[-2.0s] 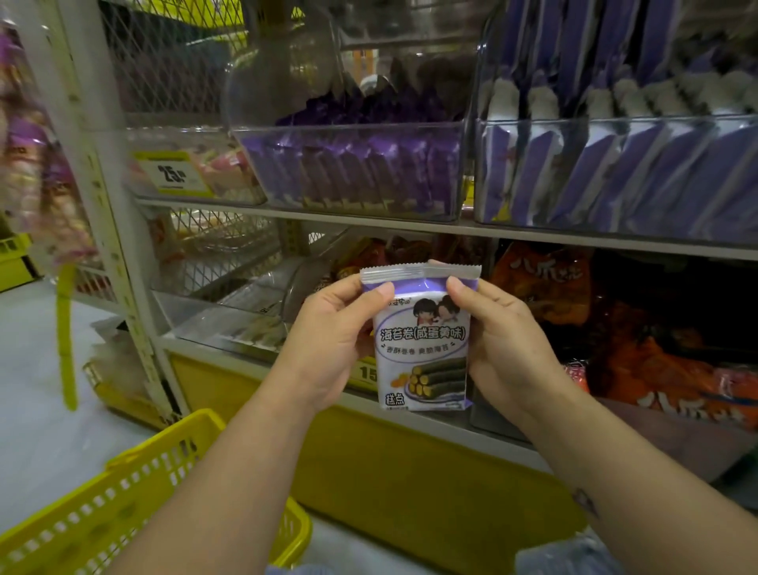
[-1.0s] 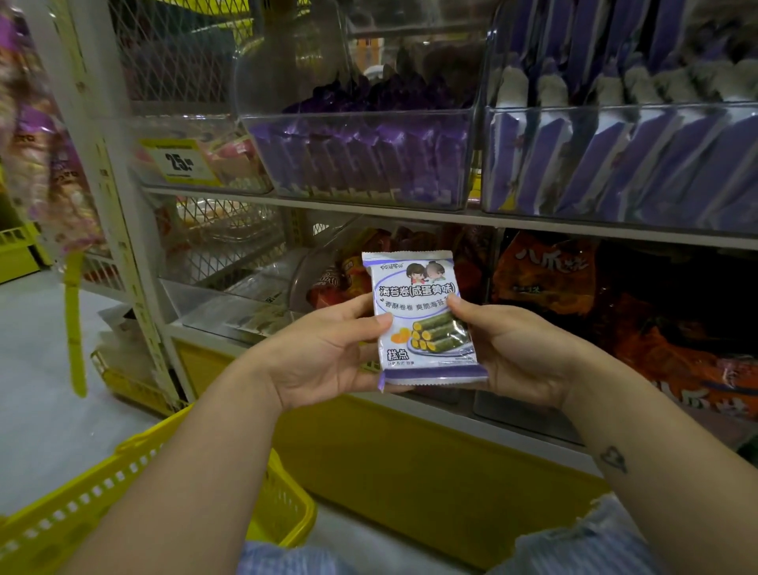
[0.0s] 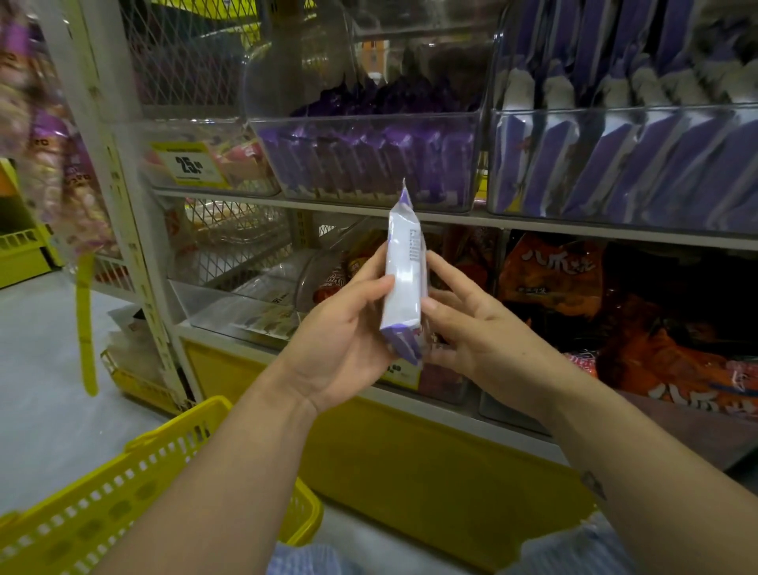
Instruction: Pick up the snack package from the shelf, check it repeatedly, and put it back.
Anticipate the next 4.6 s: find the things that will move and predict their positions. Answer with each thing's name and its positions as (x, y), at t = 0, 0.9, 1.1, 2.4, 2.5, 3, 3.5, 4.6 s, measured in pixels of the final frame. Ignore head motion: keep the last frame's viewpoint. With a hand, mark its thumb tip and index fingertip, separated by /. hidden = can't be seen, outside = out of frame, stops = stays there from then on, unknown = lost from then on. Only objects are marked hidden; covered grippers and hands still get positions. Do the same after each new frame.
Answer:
white and purple seaweed roll snack packet: (405, 275) (414, 295) (411, 289) (395, 268) (395, 268) (401, 270) (416, 287) (427, 238)
left hand: (404, 284)/(417, 238) (405, 302)/(399, 229) (398, 301)/(390, 256) (381, 273)/(368, 257) (391, 283)/(391, 262) (413, 314)/(380, 237) (393, 285)/(396, 265) (403, 287)/(411, 231)
right hand: (421, 303)/(416, 247) (429, 321)/(414, 267) (422, 317)/(426, 243) (429, 286)/(428, 292) (427, 290)/(426, 295) (408, 286)/(412, 255) (423, 296)/(398, 261) (433, 289)/(462, 194)

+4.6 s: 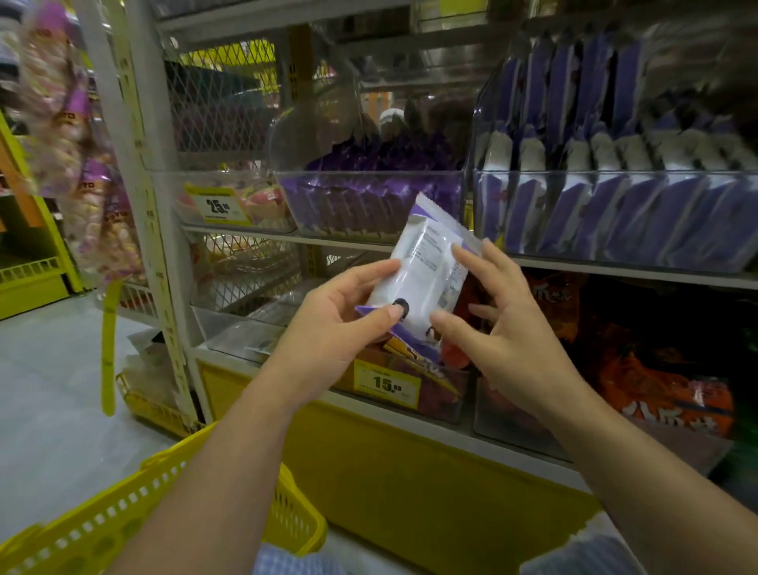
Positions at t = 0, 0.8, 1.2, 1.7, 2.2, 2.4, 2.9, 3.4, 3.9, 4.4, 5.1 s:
white and purple seaweed roll snack packet: (420, 273) (619, 82) (616, 72) (544, 164) (545, 172) (548, 176) (539, 180) (551, 188) (549, 196) stops
white and purple seaweed roll snack packet: (571, 198) (571, 198) (571, 198) (571, 198) (571, 198) (571, 198) (571, 198) (571, 198) (571, 198) (571, 193) outside
left hand: (401, 313)/(407, 267) (541, 150)/(574, 126) (532, 185)/(539, 180) (519, 200)/(533, 185) (523, 202)/(539, 181) (525, 202)/(539, 180) (526, 204)/(540, 177) (543, 198)/(570, 149) (530, 194)/(556, 171) (533, 196)/(557, 170) (523, 134)/(552, 124)
right hand: (426, 315)/(449, 237) (593, 98)/(607, 21) (589, 44)/(595, 51) (515, 135)/(546, 110) (525, 161)/(548, 141) (539, 183)/(542, 116) (522, 205)/(514, 132) (562, 154)/(549, 180) (563, 181)/(540, 188) (552, 170)/(540, 176) outside

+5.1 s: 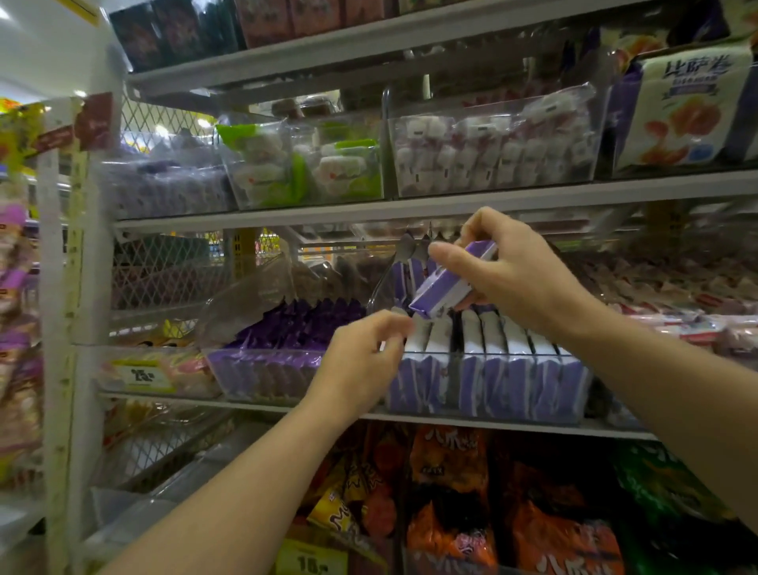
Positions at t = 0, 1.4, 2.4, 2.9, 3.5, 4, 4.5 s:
white and purple seaweed roll snack packet: (452, 279) (353, 536) (334, 532) (348, 523) (348, 485) (335, 488) (333, 513)
left hand: (399, 330)/(420, 321) (337, 474)/(349, 470) (297, 462)/(327, 467) (324, 524)/(346, 486) (333, 496)/(333, 445) (333, 496)/(352, 455) (316, 489)/(306, 434)
right hand: (431, 241)/(453, 252) (365, 473)/(350, 470) (361, 536)/(334, 526) (373, 501)/(343, 517) (365, 479)/(352, 467) (353, 490)/(357, 453) (345, 531)/(346, 480)

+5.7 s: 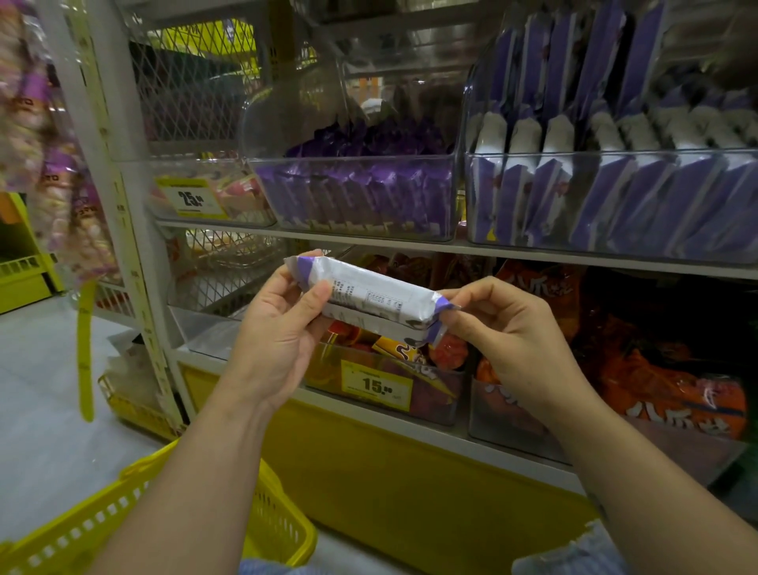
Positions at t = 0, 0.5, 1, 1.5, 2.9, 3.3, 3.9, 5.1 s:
white and purple seaweed roll snack packet: (370, 299) (391, 306) (372, 301) (376, 289) outside (666, 21) (571, 141) (574, 174)
left hand: (326, 285)/(326, 261) (396, 309)/(355, 262) (393, 329)/(354, 280) (360, 305)/(369, 285) outside (613, 45)/outside (560, 161)/(573, 147) (568, 196)/(581, 135)
right hand: (447, 312)/(446, 314) (428, 305)/(436, 312) (418, 318)/(430, 325) (439, 312)/(458, 313) outside outside (552, 117)/(555, 85) (570, 141)/(557, 167)

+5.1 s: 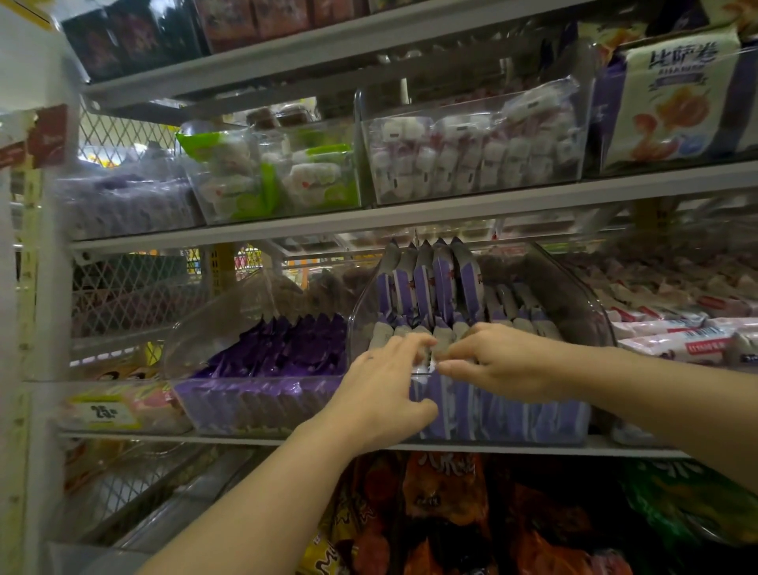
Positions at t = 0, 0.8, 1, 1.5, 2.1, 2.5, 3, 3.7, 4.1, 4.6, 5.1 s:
white and purple seaweed roll snack packet: (465, 395) (464, 381) (461, 323) (463, 284) (324, 496) (346, 550) outside (341, 559) (347, 565) (318, 544) (326, 548)
left hand: (435, 403)/(439, 351) (437, 405)/(444, 357) (436, 407)/(446, 357) (386, 342)/(413, 338) (310, 453)/(323, 437) (321, 500)/(342, 496) (291, 511)/(326, 518) (306, 557)/(328, 530) outside/(330, 542) (316, 561)/(336, 515) (292, 562)/(335, 525)
right hand: (428, 361)/(429, 371) (458, 356)/(445, 360) (457, 283)/(447, 289) (443, 252)/(466, 257) (350, 473)/(367, 432) (356, 489)/(350, 496) (356, 512)/(348, 532) (349, 553)/outside (360, 536)/(334, 566) (337, 540)/(315, 515) (349, 540)/(339, 531)

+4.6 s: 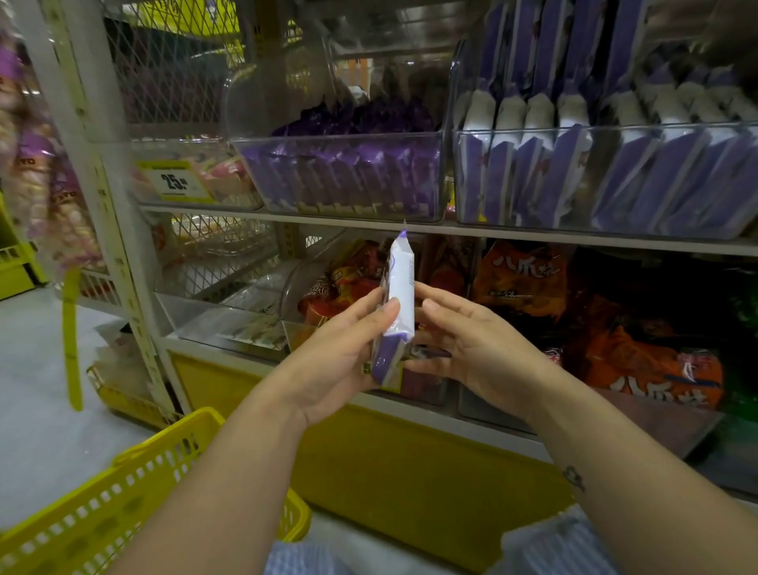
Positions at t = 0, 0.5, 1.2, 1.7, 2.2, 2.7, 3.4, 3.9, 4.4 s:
white and purple seaweed roll snack packet: (397, 306) (403, 311) (413, 338) (407, 335) (418, 318) (434, 307) (399, 283) (420, 300) (486, 216)
left hand: (402, 309)/(414, 286) (376, 311)/(413, 294) (401, 331)/(382, 272) (376, 310)/(376, 300) (391, 296)/(381, 277) (433, 339)/(417, 261) (401, 307)/(394, 267) (451, 296)/(394, 231) (437, 195)/(450, 168)
right hand: (417, 302)/(395, 282) (427, 306)/(416, 300) (394, 336)/(408, 289) (389, 340)/(390, 281) (407, 309)/(400, 268) (440, 288)/(423, 260) (429, 307)/(425, 253) (425, 374)/(426, 286) (559, 286)/(548, 148)

